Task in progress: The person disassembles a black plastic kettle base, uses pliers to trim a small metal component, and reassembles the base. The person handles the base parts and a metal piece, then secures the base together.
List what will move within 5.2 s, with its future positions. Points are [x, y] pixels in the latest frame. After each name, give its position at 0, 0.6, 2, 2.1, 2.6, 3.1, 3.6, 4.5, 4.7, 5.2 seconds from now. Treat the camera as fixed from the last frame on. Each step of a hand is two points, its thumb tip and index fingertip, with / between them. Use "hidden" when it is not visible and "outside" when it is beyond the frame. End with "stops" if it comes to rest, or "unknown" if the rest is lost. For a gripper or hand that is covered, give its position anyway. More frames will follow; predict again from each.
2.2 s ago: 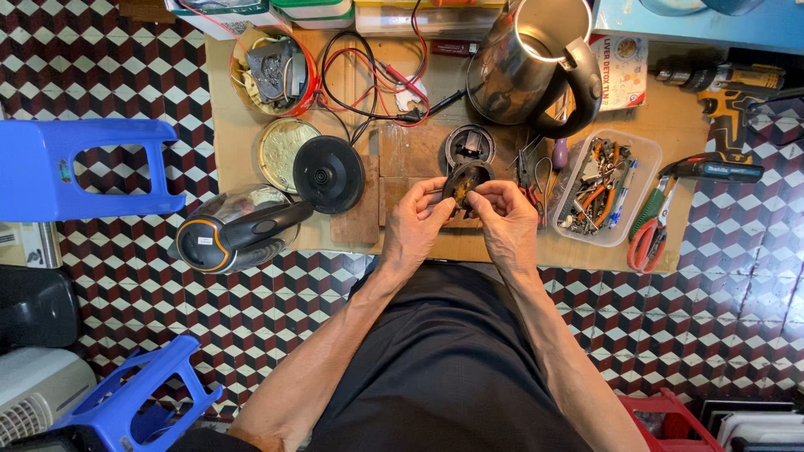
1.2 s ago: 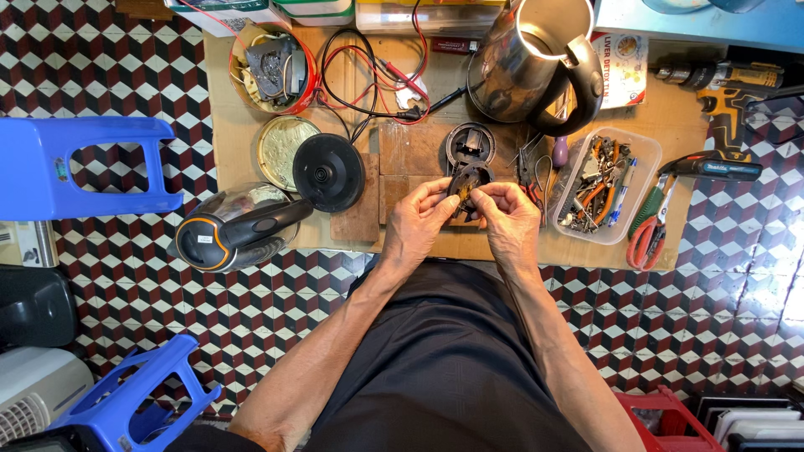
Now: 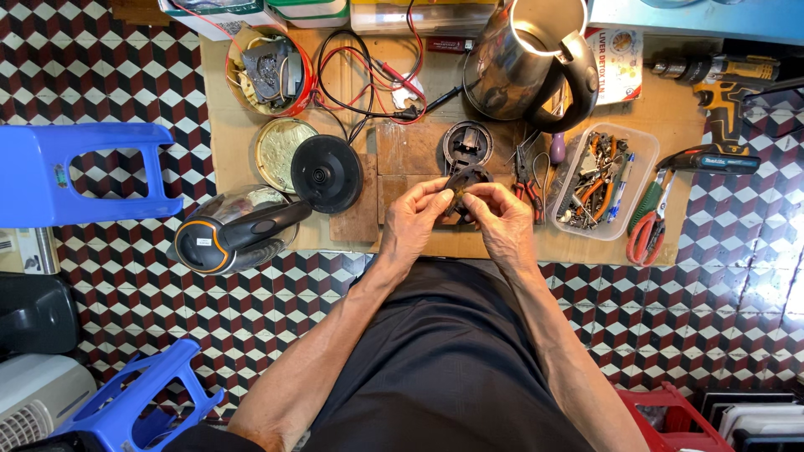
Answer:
round black plastic inner plate: [465, 191] [454, 200] [448, 197] [447, 198] [443, 196] [457, 183] [470, 182] stops
left hand: [448, 194]/[451, 182] [429, 185]/[431, 174] [444, 207]/[441, 195] [444, 209]/[439, 198] [440, 208]/[436, 206] [444, 201]/[445, 186] [463, 209]/[461, 180] [463, 197]/[453, 173] [459, 197]/[451, 184] [463, 191]/[454, 189]
right hand: [469, 199]/[468, 192] [463, 209]/[458, 197] [454, 214]/[452, 197] [454, 214]/[451, 197] [455, 206]/[449, 195] [465, 193]/[465, 187] [474, 189]/[476, 179] [477, 202]/[468, 181] [475, 202]/[469, 181] [477, 201]/[479, 179]

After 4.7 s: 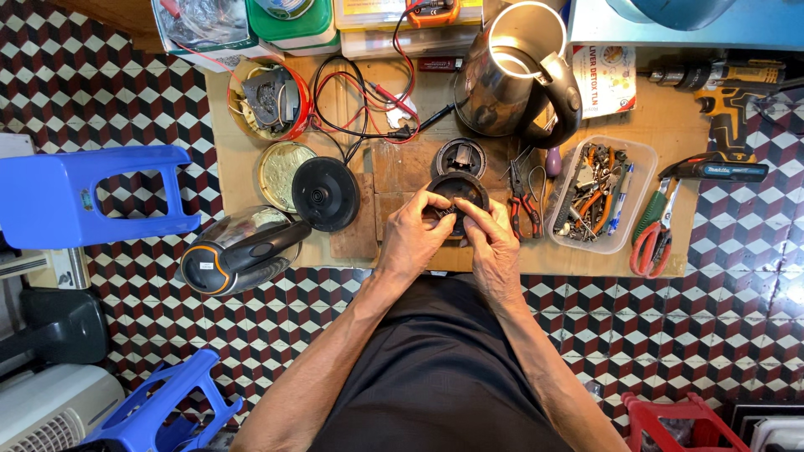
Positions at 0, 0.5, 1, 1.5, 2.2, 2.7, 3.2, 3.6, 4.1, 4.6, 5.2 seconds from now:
round black plastic inner plate: [456, 202] [460, 205] [459, 204] [438, 201] [409, 220] [418, 210] [424, 202] [422, 206] [421, 209] [427, 208] [427, 211]
round glossy black plastic cover: [460, 158] [460, 158] [460, 158] [460, 158] [459, 164] [467, 176] [477, 182] stops
small black plastic latch piece: [461, 157] [461, 157] [461, 157] [461, 157] [462, 161] [470, 173] [481, 178] stops
left hand: [452, 217]/[444, 204] [454, 212]/[446, 209] [453, 210]/[448, 207] [431, 204]/[425, 202] [405, 227]/[401, 226] [413, 216]/[408, 217] [419, 210]/[414, 210] [417, 211]/[411, 213] [416, 212]/[412, 215] [421, 212]/[416, 215] [421, 217]/[416, 219]
right hand: [467, 222]/[460, 202] [469, 221]/[471, 199] [465, 221]/[474, 196] [509, 206]/[505, 192] [458, 178]/[481, 142] [464, 180]/[489, 166] [482, 189]/[501, 161] [496, 193]/[481, 168] [487, 194]/[490, 175] [483, 200]/[494, 183] [482, 195]/[489, 175]

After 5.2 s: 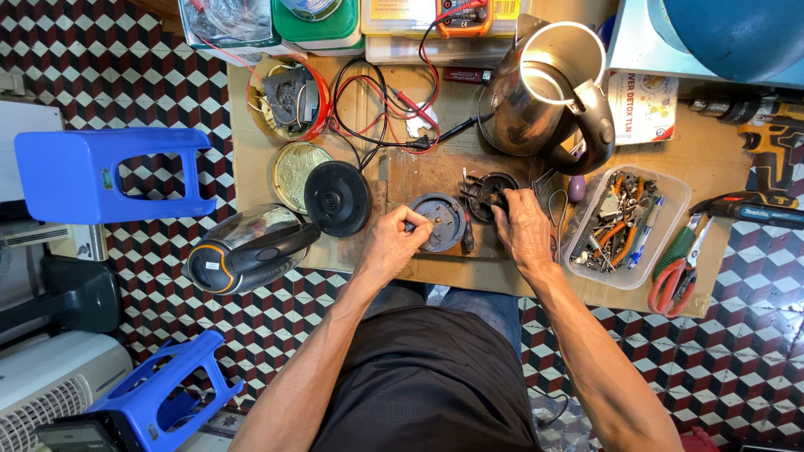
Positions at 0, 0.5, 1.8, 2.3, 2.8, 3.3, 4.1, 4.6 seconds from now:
round black plastic inner plate: [436, 222] [439, 221] [467, 216] [476, 229] [491, 236] [506, 236] [493, 214] [500, 218]
round glossy black plastic cover: [494, 197] [490, 195] [470, 179] stops
small black plastic latch piece: [495, 197] [490, 192] [506, 226] [518, 241] [520, 228] [510, 252] [525, 216] [516, 228]
left hand: [429, 227]/[424, 229] [431, 226]/[428, 226] [456, 223]/[450, 216] [466, 234]/[461, 226] [482, 245]/[474, 234] [496, 245]/[487, 232] [485, 226]/[478, 218] [491, 233]/[483, 224]
right hand: [496, 210]/[505, 190] [488, 207]/[499, 185] [519, 237]/[524, 222] [535, 252]/[538, 231] [543, 249]/[534, 231] [529, 267]/[526, 246] [524, 245]/[529, 222] [519, 252]/[527, 229]

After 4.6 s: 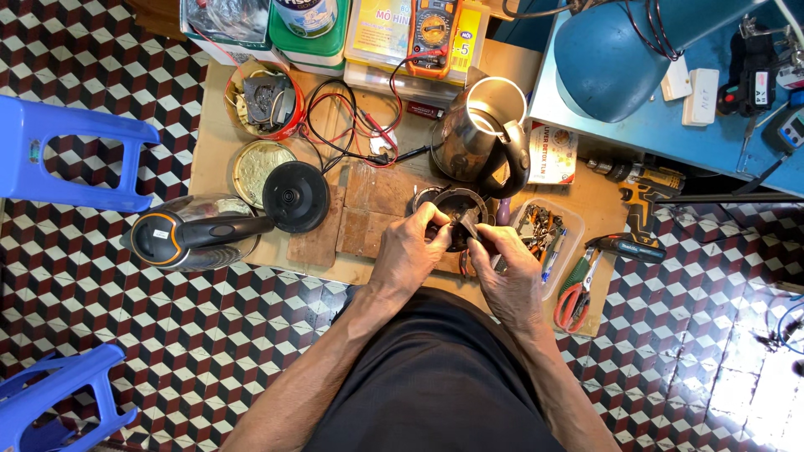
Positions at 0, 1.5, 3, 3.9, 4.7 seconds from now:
round black plastic inner plate: [457, 216] [457, 223] [447, 221] [435, 228] [438, 236]
small black plastic latch piece: [470, 222] [463, 225] [451, 220] [437, 241] [441, 231]
left hand: [449, 228]/[443, 220] [457, 236]/[449, 228] [431, 219]/[439, 210] [437, 228]/[441, 222] [440, 238]/[439, 227]
right hand: [471, 243]/[477, 225] [471, 233]/[478, 230] [456, 235]/[463, 222] [458, 241]/[461, 221] [446, 251]/[471, 209]

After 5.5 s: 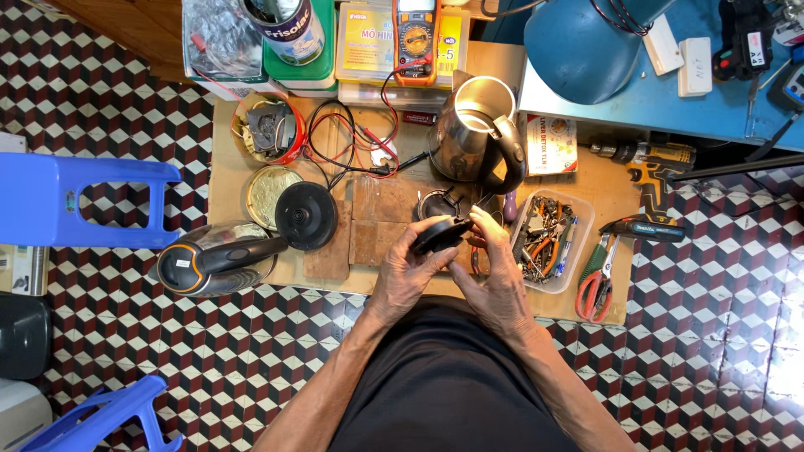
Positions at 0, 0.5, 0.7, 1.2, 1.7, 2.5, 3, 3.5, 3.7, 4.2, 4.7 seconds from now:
round black plastic inner plate: [441, 235] [440, 230] [438, 222] [438, 221] [439, 223] [463, 233] [461, 235] [459, 236] [449, 233] [368, 238] [385, 218]
round glossy black plastic cover: [437, 205] [437, 205] [437, 205] [437, 205] [437, 205] [437, 205] [437, 205] [437, 205] [437, 205] [437, 205] [445, 222]
small black plastic latch piece: [440, 223] [441, 217] [441, 215] [440, 211] [442, 216] hidden hidden hidden hidden [370, 251] [388, 228]
left hand: [452, 253]/[448, 220] [453, 240]/[444, 211] [441, 223]/[444, 216] [444, 220]/[443, 212] [448, 227]/[444, 210] [481, 252]/[456, 202] [482, 256]/[458, 207] [478, 252]/[455, 204] [460, 244]/[442, 207] [364, 235]/[369, 233] [380, 215]/[385, 214]
right hand: [452, 263]/[476, 213] [450, 252]/[472, 201] [440, 256]/[461, 205] [443, 247]/[453, 207] [448, 253]/[454, 216] [462, 252]/[474, 228] [458, 257]/[470, 235] [460, 253]/[470, 230] [452, 256]/[457, 225] [471, 244]/[467, 257] [463, 240]/[465, 245]

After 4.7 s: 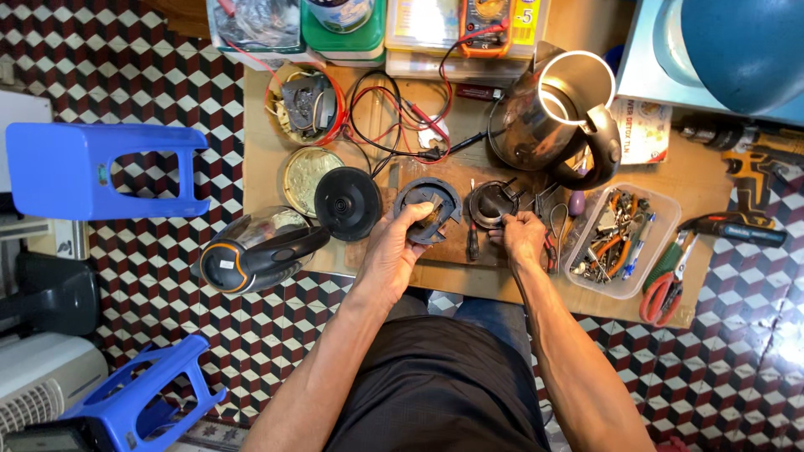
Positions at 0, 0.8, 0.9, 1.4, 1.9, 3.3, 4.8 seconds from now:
round black plastic inner plate: [427, 208] [484, 186] [487, 187] [524, 196] [528, 187] [510, 178] [525, 199]
round glossy black plastic cover: [492, 205] [594, 268] [637, 286] [604, 228] [606, 227] [538, 230] [531, 209]
small black plastic latch piece: [431, 221] [483, 201] [486, 199] [527, 192] [525, 181] [507, 175] hidden
left hand: [422, 208]/[426, 202] [472, 181]/[482, 175] [473, 178]/[486, 173] [528, 208]/[532, 188] [530, 196]/[529, 175] [511, 186]/[506, 168] [503, 208]/[514, 187]
right hand: [505, 212]/[507, 217] [603, 253]/[569, 227] [680, 271]/[602, 227] [634, 209]/[584, 187] [622, 208]/[573, 188] [576, 217]/[543, 191] [578, 211]/[567, 206]

